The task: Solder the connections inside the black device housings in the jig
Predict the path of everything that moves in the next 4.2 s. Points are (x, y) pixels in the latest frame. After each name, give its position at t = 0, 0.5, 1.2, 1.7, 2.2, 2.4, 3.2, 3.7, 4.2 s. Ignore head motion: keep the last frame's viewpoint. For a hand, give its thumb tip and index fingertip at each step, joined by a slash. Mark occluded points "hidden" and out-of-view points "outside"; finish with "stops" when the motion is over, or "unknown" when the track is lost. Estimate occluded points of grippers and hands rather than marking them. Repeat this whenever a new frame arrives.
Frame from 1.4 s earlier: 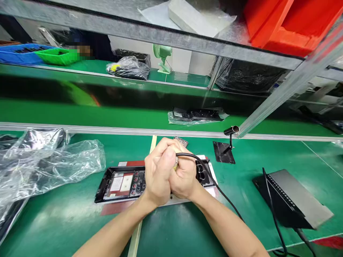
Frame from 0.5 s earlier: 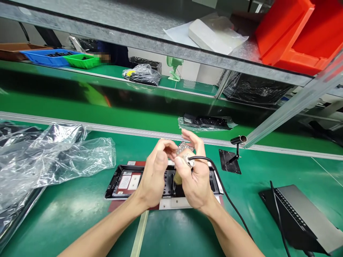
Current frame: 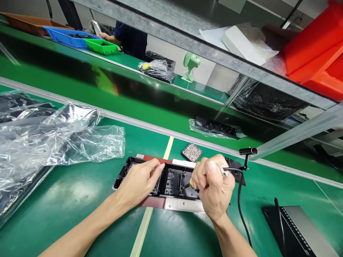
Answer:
corded soldering iron with yellow handle: (206, 178) (202, 181) (202, 181) (200, 180) (199, 179) (198, 179) stops
left hand: (164, 165)/(156, 176) (161, 169)/(157, 176) (164, 172)/(158, 177) stops
right hand: (209, 160)/(207, 178) (217, 159)/(212, 181) (214, 159)/(211, 180) (211, 158)/(209, 180) (210, 158)/(209, 179) (209, 158)/(208, 179) stops

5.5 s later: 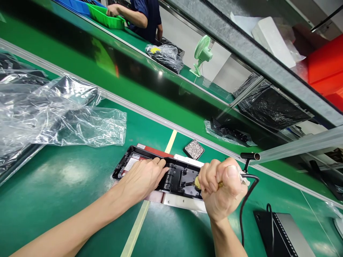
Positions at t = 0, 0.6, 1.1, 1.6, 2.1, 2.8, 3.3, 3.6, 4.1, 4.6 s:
corded soldering iron with yellow handle: (212, 182) (211, 181) (212, 182) (212, 181) (213, 181) (216, 178) (219, 168) (216, 166) (212, 163) (214, 163)
right hand: (226, 163)/(221, 183) (226, 161)/(221, 182) (225, 162)/(220, 182) (224, 159)/(220, 180) (226, 172)/(223, 186) (239, 160)/(232, 177) (244, 146)/(232, 165) (236, 145)/(228, 163) (231, 141)/(221, 160) (228, 140)/(220, 160)

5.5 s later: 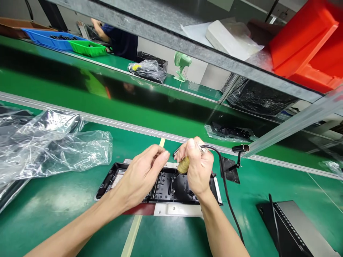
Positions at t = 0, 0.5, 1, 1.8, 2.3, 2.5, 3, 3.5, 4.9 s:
corded soldering iron with yellow handle: (188, 160) (190, 153) (190, 149) (189, 150) stops
right hand: (189, 140)/(184, 157) (184, 142)/(178, 142) (177, 146)/(183, 129) (177, 147)/(173, 148) (176, 148)/(173, 154) (178, 148)/(171, 153) (177, 149)/(172, 154) (177, 148)/(172, 149) (179, 147)/(174, 146)

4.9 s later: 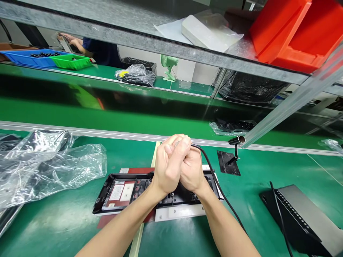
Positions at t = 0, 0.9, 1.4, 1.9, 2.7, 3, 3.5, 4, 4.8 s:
left hand: (190, 137)/(189, 157) (188, 137)/(189, 158) (186, 138)/(192, 155) (185, 138)/(191, 156) (183, 139)/(188, 158) (184, 140)/(188, 158) (183, 139)/(186, 159) stops
right hand: (167, 150)/(163, 149) (165, 152)/(161, 149) (166, 151)/(160, 149) (165, 153)/(162, 153) (168, 151)/(163, 151) (166, 152)/(164, 154) (168, 151)/(165, 154) (168, 150)/(167, 155) (167, 151)/(165, 152)

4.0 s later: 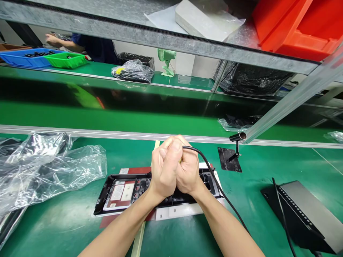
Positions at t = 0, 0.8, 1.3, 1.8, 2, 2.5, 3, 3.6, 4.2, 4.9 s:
left hand: (178, 141)/(185, 159) (176, 141)/(180, 161) (175, 140)/(181, 160) (175, 141)/(178, 162) (176, 141)/(180, 161) (175, 141)/(181, 161) (175, 141)/(180, 161) (175, 141)/(180, 161) (175, 141)/(180, 160) (176, 141)/(183, 160)

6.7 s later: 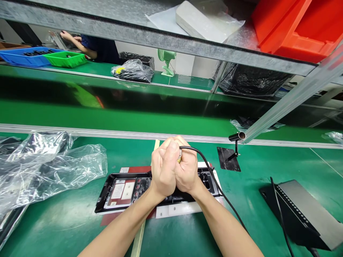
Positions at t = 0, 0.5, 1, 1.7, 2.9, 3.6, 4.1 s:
corded soldering iron with yellow handle: (179, 157) (179, 157) (179, 158) (179, 157) (172, 162) (172, 165) (170, 165)
left hand: (176, 140)/(182, 159) (175, 140)/(181, 159) (175, 141)/(180, 160) (175, 140)/(182, 158) (149, 160)/(150, 175) (153, 178)/(154, 186) (155, 178)/(155, 186)
right hand: (164, 152)/(165, 156) (164, 151)/(164, 156) (167, 151)/(166, 158) (165, 151)/(168, 159) (169, 148)/(167, 159) (173, 143)/(177, 161) (173, 143)/(175, 161)

